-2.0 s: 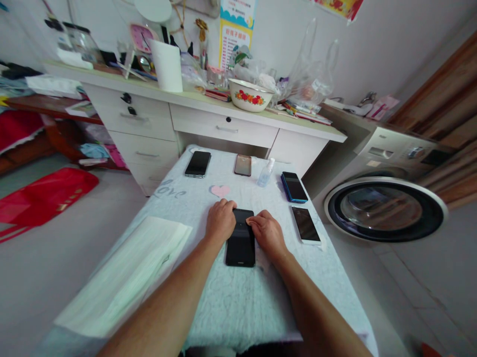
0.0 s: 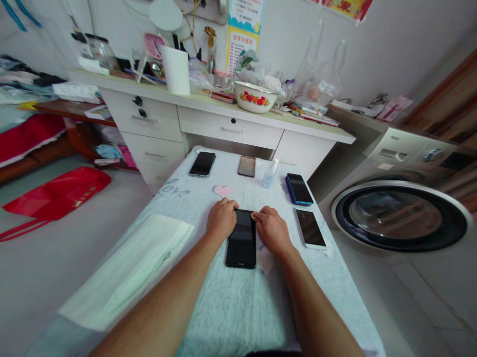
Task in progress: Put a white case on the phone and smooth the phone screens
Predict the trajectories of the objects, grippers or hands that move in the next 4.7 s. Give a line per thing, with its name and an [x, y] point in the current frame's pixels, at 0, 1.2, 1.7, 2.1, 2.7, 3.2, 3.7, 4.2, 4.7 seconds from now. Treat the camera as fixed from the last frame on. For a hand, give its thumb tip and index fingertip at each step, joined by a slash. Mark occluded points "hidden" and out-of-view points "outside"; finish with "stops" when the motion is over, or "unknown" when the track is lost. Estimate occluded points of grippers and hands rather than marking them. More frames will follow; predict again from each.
small orange smoothing tool: [253, 216] [261, 227] [261, 228] [251, 217] [248, 219] [248, 221] [250, 224] [242, 233] [248, 213]
left hand: [231, 210]/[238, 210] [253, 217]/[253, 215] [246, 213]/[249, 213] [234, 207]/[238, 203] [232, 210]/[237, 208] [234, 210]/[236, 210] [232, 210]/[237, 210] stops
right hand: [256, 218]/[251, 218] [256, 214]/[253, 214] [254, 215]/[251, 214] [253, 218]/[250, 208] [250, 220]/[245, 219] [253, 227]/[245, 220] [255, 228]/[247, 223] [248, 235]/[239, 234] [252, 215]/[247, 215]

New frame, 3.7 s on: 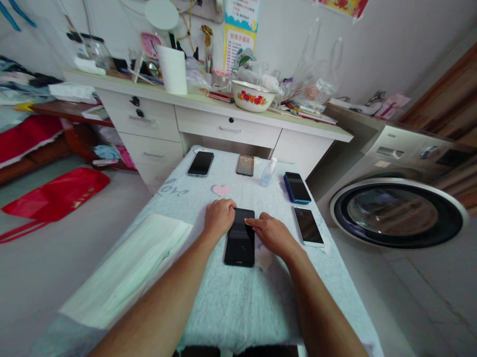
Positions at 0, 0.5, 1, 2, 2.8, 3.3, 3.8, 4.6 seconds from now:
small orange smoothing tool: [248, 222] [240, 231] [246, 212] [249, 212] [251, 217] [251, 211] [249, 217] [246, 214]
right hand: [254, 226]/[245, 222] [247, 233]/[238, 232] [250, 214]/[246, 214] [252, 213]/[247, 212] [254, 218]/[249, 219] [253, 213]/[250, 212] [252, 219]/[246, 217] [250, 217]/[244, 217]

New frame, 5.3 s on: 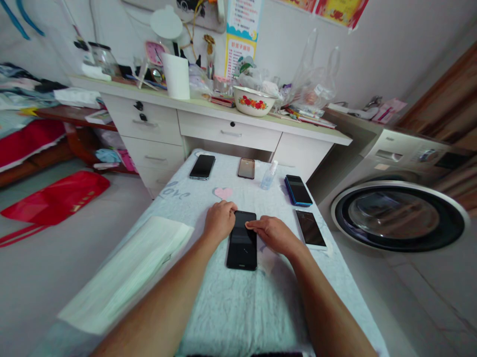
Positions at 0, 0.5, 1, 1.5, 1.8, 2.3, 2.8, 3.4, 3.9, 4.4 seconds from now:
small orange smoothing tool: [248, 226] [254, 217] [255, 216] [255, 217] [255, 217] [253, 214] [251, 213] [236, 211] [247, 213] [235, 211]
left hand: [230, 213]/[236, 212] [237, 224]/[235, 215] [236, 273]/[239, 214] [238, 273]/[237, 214] [237, 273]/[237, 214] [235, 224]/[236, 208] [232, 207]/[235, 201] stops
right hand: [254, 228]/[246, 226] [262, 220]/[253, 217] [260, 220]/[254, 215] [257, 219]/[253, 219] [258, 218]/[255, 219] [256, 216]/[252, 217] [253, 216]/[251, 218] [239, 214]/[238, 217] [249, 214]/[246, 216] [238, 215]/[238, 216]

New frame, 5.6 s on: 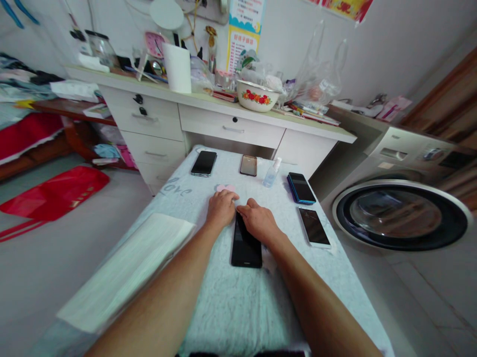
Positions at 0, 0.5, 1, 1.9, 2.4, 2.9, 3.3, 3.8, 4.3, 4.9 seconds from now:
small orange smoothing tool: [238, 209] [250, 210] [257, 211] [238, 209] [253, 210] [255, 211] [257, 211] [258, 217] [254, 222] [253, 213]
right hand: [242, 213]/[241, 214] [253, 213]/[249, 212] [258, 212]/[256, 214] [242, 212]/[239, 213] [256, 212]/[251, 211] [258, 212]/[253, 212] [260, 215]/[255, 211] [260, 218]/[257, 221] [257, 224]/[251, 225] [255, 217]/[252, 217]

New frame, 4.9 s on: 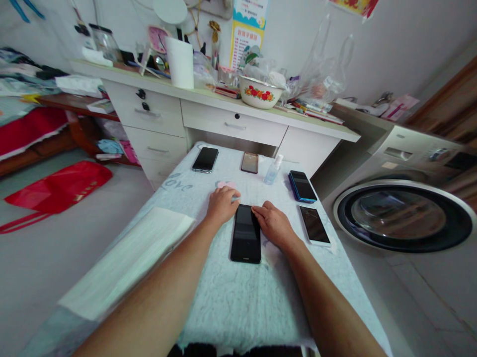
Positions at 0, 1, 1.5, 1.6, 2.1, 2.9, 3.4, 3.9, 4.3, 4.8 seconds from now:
small orange smoothing tool: [253, 209] [250, 218] [252, 209] [250, 210] [241, 227] [249, 208] [240, 223] [247, 210] [243, 206] [238, 213]
right hand: [255, 213]/[252, 213] [253, 221]/[248, 220] [253, 212]/[249, 210] [252, 214]/[248, 212] [244, 230]/[241, 231] [251, 212]/[248, 208] [245, 226]/[239, 227] [251, 214]/[246, 213] [245, 209]/[242, 210] [241, 216]/[236, 216]

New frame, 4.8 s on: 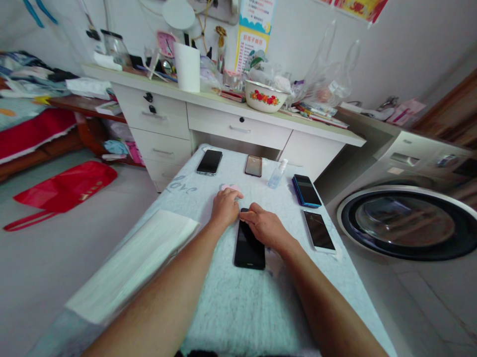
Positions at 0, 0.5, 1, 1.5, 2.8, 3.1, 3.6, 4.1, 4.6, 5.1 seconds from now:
small orange smoothing tool: [242, 217] [242, 214] [241, 222] [239, 237] [244, 237] [247, 235] [249, 214] [247, 213] [244, 210] [256, 211]
right hand: [246, 221]/[240, 221] [246, 216]/[241, 218] [247, 225]/[240, 227] [246, 237]/[239, 240] [250, 239]/[242, 243] [253, 234]/[244, 237] [253, 217]/[247, 216] [251, 217]/[246, 215] [247, 212]/[243, 211] [259, 213]/[254, 212]

